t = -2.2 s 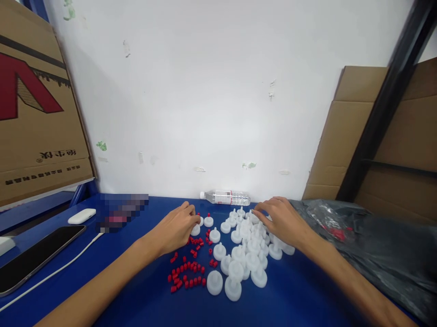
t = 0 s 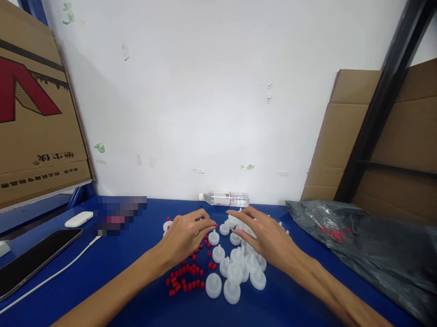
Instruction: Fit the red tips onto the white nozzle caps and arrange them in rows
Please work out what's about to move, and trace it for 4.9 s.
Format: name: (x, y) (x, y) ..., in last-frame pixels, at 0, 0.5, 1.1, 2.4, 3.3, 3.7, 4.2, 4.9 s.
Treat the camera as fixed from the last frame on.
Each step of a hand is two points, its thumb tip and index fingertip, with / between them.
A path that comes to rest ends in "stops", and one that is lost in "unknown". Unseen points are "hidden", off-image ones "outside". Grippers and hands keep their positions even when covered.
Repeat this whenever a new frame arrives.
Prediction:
white nozzle cap: (234, 221) (231, 227) (230, 229) (177, 209) (175, 216) stops
small red tip: (216, 226) (222, 227) (221, 228) hidden (175, 210) stops
white nozzle cap: (214, 238) (214, 238) (214, 238) (214, 238) (213, 239) (229, 233) (228, 228) (228, 229)
left hand: (213, 225)/(217, 226) (219, 229)/(227, 230) (217, 229)/(224, 231) (174, 203)/(178, 207) (214, 233)/(224, 236) (221, 229)/(227, 229) (195, 230)/(199, 237) (195, 230)/(195, 240)
right hand: (237, 230)/(229, 213) (232, 239)/(226, 217) (229, 241)/(227, 222) (236, 231)/(229, 228) (235, 233)/(229, 237) (227, 243)/(223, 223) (232, 235)/(225, 219) (231, 238)/(224, 221)

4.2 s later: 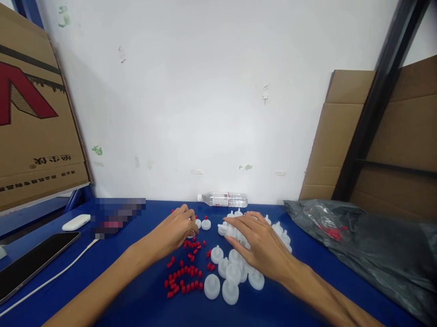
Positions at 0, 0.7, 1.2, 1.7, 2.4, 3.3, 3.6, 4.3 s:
left hand: (193, 231)/(197, 239) (193, 232)/(194, 241) (206, 227)/(206, 230) (217, 234)/(223, 232) (215, 231)/(217, 238) (205, 243)/(207, 243) (204, 240)/(205, 243) (226, 222)/(227, 223)
right hand: (230, 236)/(223, 220) (229, 239)/(222, 222) (230, 238)/(223, 227) (228, 242)/(221, 226) (227, 242)/(216, 225) (236, 227)/(229, 226) stops

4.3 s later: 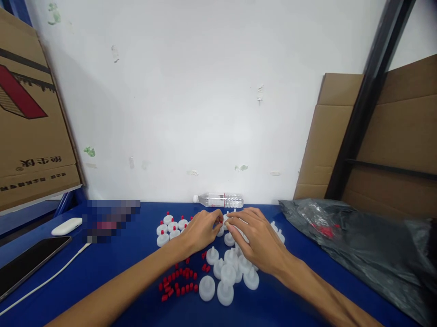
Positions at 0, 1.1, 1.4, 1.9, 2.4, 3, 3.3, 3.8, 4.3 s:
white nozzle cap: hidden (226, 228) (225, 229) (223, 239) (212, 228) (208, 236) stops
white nozzle cap: hidden hidden hidden hidden hidden hidden hidden (245, 223) (230, 231)
left hand: (222, 223)/(223, 223) (218, 224)/(214, 225) (216, 229)/(218, 231) (216, 235)/(208, 255) (207, 226)/(211, 228) (196, 231)/(196, 239) (186, 240)/(194, 244) (196, 235)/(198, 241) (216, 226)/(218, 229)
right hand: (232, 226)/(225, 227) (227, 235)/(221, 219) (227, 240)/(219, 222) (226, 244)/(215, 229) (238, 218)/(232, 215) (239, 221)/(239, 226) (239, 225)/(238, 228) (237, 217)/(237, 217) (226, 241)/(222, 226)

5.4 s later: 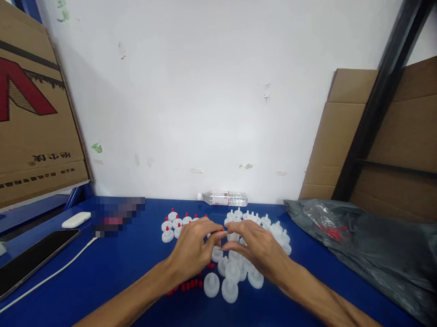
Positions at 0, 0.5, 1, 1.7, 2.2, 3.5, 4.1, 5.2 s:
white nozzle cap: (233, 238) (230, 231) (199, 204) (188, 215) hidden (189, 214) stops
small red tip: (224, 233) (221, 232) hidden hidden hidden (188, 206) stops
white nozzle cap: hidden hidden hidden hidden (243, 223) (235, 227) (233, 232) (207, 229)
small red tip: hidden hidden hidden hidden hidden (217, 229) (220, 232) (205, 221)
left hand: (223, 231)/(222, 248) (222, 227)/(218, 251) (195, 204)/(198, 204) (191, 207)/(193, 208) (196, 218)/(196, 226) (217, 231)/(221, 231) (219, 230)/(213, 245) (204, 222)/(206, 228)
right hand: (225, 249)/(224, 233) (230, 241)/(227, 240) (240, 219)/(236, 211) (245, 215)/(238, 215) (242, 220)/(248, 234) (232, 240)/(226, 219) (230, 241)/(225, 231) (235, 227)/(232, 229)

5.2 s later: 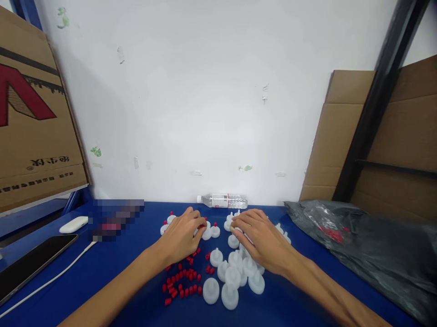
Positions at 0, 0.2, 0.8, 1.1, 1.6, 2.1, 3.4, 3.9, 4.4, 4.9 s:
white nozzle cap: (206, 233) (204, 235) (207, 235) (207, 235) (212, 242) (212, 242) (212, 242) (212, 242) (209, 241) (207, 241)
small red tip: (205, 224) (203, 228) (208, 230) (209, 229) (212, 234) (212, 234) hidden hidden hidden (206, 232)
white nozzle cap: hidden hidden hidden hidden (236, 231) (233, 221) (229, 237) (221, 229) stops
small red tip: hidden hidden hidden hidden hidden hidden (218, 236) (213, 229) (219, 221) (219, 221)
left hand: (204, 225)/(206, 231) (204, 230)/(208, 231) (206, 230)/(211, 233) (202, 230)/(210, 232) (187, 235)/(194, 242) (188, 241)/(192, 247) (218, 231)/(214, 248) (214, 228)/(215, 232) (202, 229)/(202, 232) (206, 234)/(210, 235)
right hand: (235, 230)/(232, 233) (234, 234)/(235, 246) (234, 237)/(232, 248) (234, 237)/(232, 246) (232, 240)/(230, 229) (238, 231)/(228, 228) (246, 248)/(233, 255) (237, 233)/(228, 221) (239, 238)/(222, 229) (237, 227)/(229, 222)

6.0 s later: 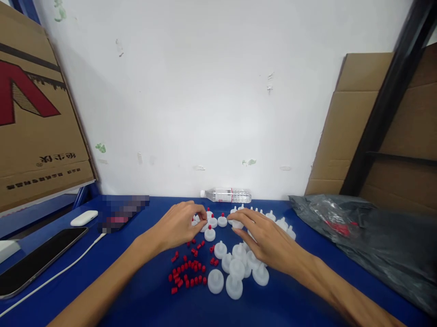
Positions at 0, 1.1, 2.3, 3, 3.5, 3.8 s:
white nozzle cap: (236, 223) (232, 231) (221, 236) stops
small red tip: (206, 221) (223, 229) (222, 228) (222, 228) (222, 228) hidden
white nozzle cap: hidden hidden hidden (244, 217) (234, 225) (233, 230)
left hand: (206, 220)/(207, 223) (226, 225)/(224, 244) (203, 221)/(204, 229) (195, 235)/(195, 240) (218, 225)/(222, 224) (223, 229)/(227, 228)
right hand: (239, 231)/(227, 221) (250, 237)/(236, 246) (245, 222)/(237, 214) (240, 223)/(240, 215) (234, 238)/(227, 221) (232, 242)/(229, 231)

